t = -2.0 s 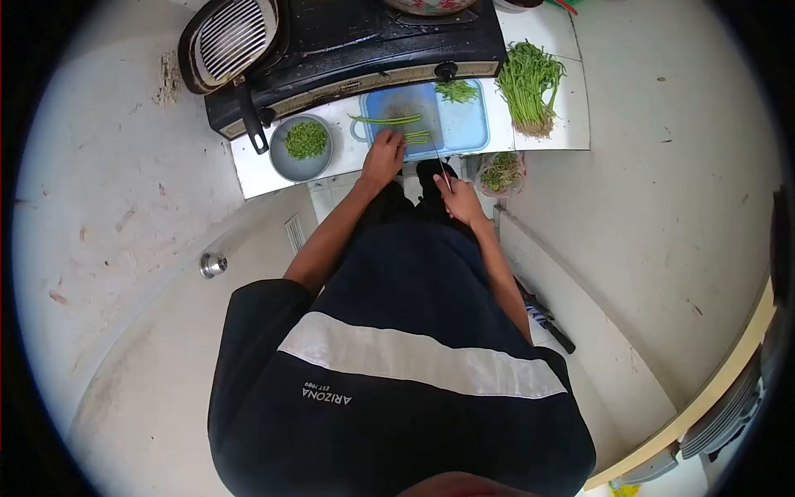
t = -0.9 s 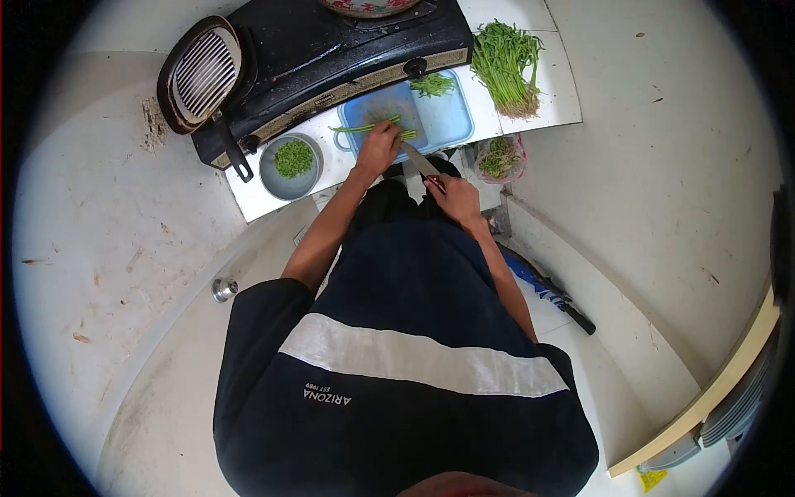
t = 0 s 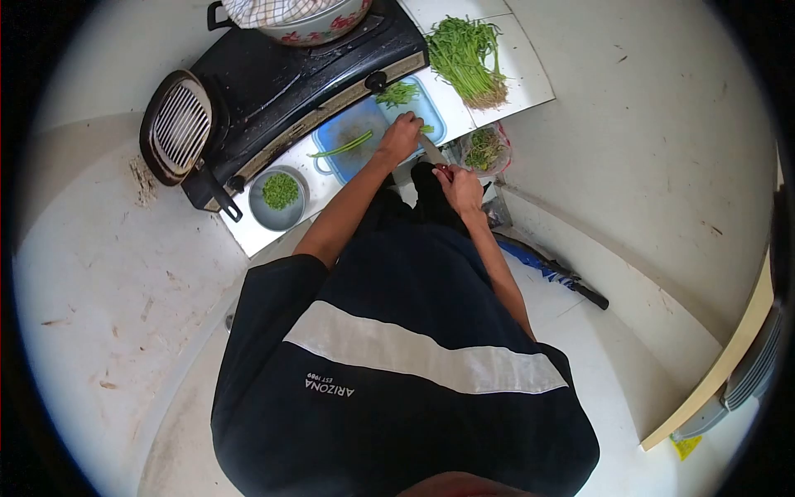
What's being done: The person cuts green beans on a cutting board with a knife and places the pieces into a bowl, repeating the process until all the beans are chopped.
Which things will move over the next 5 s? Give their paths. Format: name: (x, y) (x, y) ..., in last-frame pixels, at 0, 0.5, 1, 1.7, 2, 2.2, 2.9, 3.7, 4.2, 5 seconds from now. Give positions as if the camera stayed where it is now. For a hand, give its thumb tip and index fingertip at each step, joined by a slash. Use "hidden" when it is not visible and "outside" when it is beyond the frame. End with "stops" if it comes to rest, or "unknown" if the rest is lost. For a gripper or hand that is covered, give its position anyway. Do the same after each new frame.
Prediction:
kitchen knife with red handle: (436, 157) (450, 157) (454, 145) (395, 112) (369, 144) (368, 153) (364, 162) (359, 158) (365, 159) (391, 161)
left hand: (419, 132)/(422, 125) (417, 132)/(419, 126) (417, 138)/(422, 130) (338, 156)/(334, 143) (348, 154)/(346, 143) (349, 152)/(348, 145) (346, 151)/(347, 147) (346, 150)/(347, 147) (346, 150)/(346, 146) (359, 141)/(364, 134)
right hand: (436, 171)/(447, 171) (450, 173)/(466, 174) (459, 164)/(470, 166) (402, 131)/(402, 130) (379, 160)/(387, 162) (377, 169)/(387, 169) (371, 179)/(382, 181) (362, 174)/(376, 178) (374, 179)/(388, 180) (401, 181)/(412, 179)

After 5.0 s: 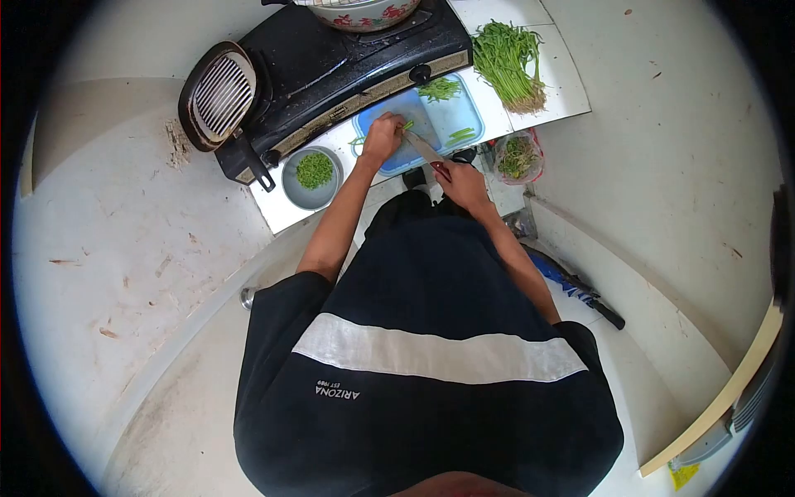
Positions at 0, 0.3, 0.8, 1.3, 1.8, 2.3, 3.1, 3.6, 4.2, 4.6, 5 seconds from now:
kitchen knife with red handle: (429, 153) (439, 153) (479, 159) (493, 168) (447, 155) (402, 163) (437, 149) (450, 152) (438, 146) (435, 142) (410, 150)
pair of long green stalks: (361, 140) (361, 140) (361, 140) (361, 140) (381, 136) (379, 138) (409, 127) (403, 131) stops
short green stalk segments: (407, 125) (419, 126) (464, 129) (463, 131) hidden hidden hidden hidden hidden hidden hidden
left hand: (398, 130)/(404, 124) (409, 130)/(415, 125) (456, 131)/(461, 129) (453, 123)/(456, 120) (376, 129)/(382, 120) (365, 144)/(371, 134) (399, 130)/(405, 126) (386, 133)/(387, 124) (393, 137)/(396, 131) stops
right hand: (436, 173)/(447, 173) (448, 174)/(458, 174) (485, 182)/(494, 183) (499, 189)/(507, 185) (460, 175)/(468, 173) (416, 180)/(425, 177) (448, 171)/(456, 168) (455, 172)/(463, 178) (443, 163)/(448, 171) (443, 159)/(447, 163) (417, 168)/(424, 172)

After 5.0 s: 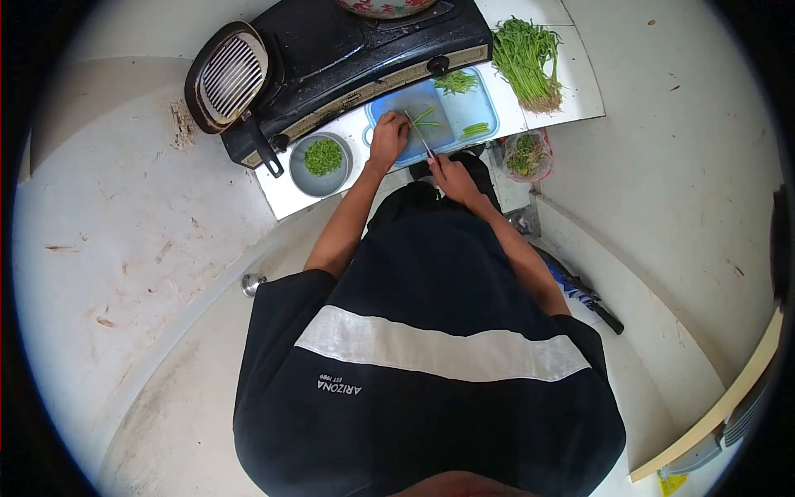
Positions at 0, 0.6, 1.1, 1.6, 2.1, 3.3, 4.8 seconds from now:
kitchen knife with red handle: (424, 142) (417, 136) (418, 135) (436, 138) (450, 154) (490, 156) (442, 146)
pair of long green stalks: (415, 121) (412, 121) (412, 120) (401, 124) (396, 125) (396, 125) (403, 125)
thin green stalk segments: hidden hidden hidden (424, 120) (424, 120) (478, 123) hidden
left hand: (405, 126)/(408, 123) (407, 126)/(408, 123) (405, 127)/(409, 125) (399, 125)/(401, 121) (398, 96)/(403, 89) (471, 122)/(474, 118) (400, 130)/(400, 124)
right hand: (429, 161)/(436, 165) (420, 155)/(431, 161) (419, 153)/(428, 159) (439, 157)/(447, 161) (457, 175)/(468, 176) (492, 179)/(502, 181) (453, 167)/(463, 165)

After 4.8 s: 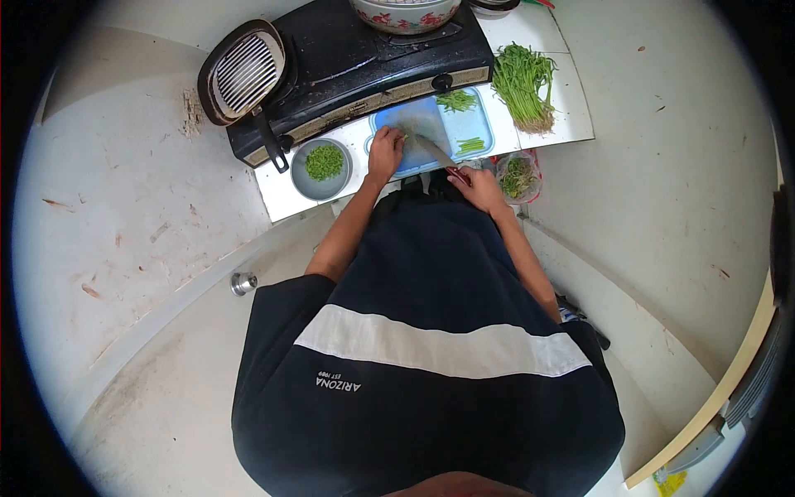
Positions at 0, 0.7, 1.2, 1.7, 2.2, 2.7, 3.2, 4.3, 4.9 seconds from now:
kitchen knife with red handle: (441, 158) (432, 150) (429, 152) (426, 148) stops
right hand: (450, 179)/(459, 178) (442, 162)/(448, 157) (441, 167)/(448, 162) (435, 163)/(447, 167) (433, 162)/(443, 163) (425, 158)/(436, 158) stops

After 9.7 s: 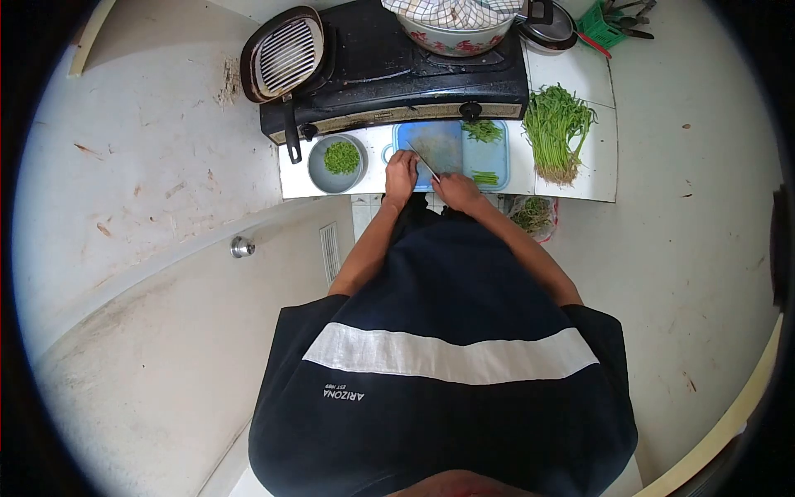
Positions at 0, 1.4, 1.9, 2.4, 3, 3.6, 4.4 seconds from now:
right hand: (431, 182)/(443, 186) (429, 178)/(438, 175) (431, 176)/(442, 173) (425, 177)/(436, 173) (420, 174)/(431, 168) stops

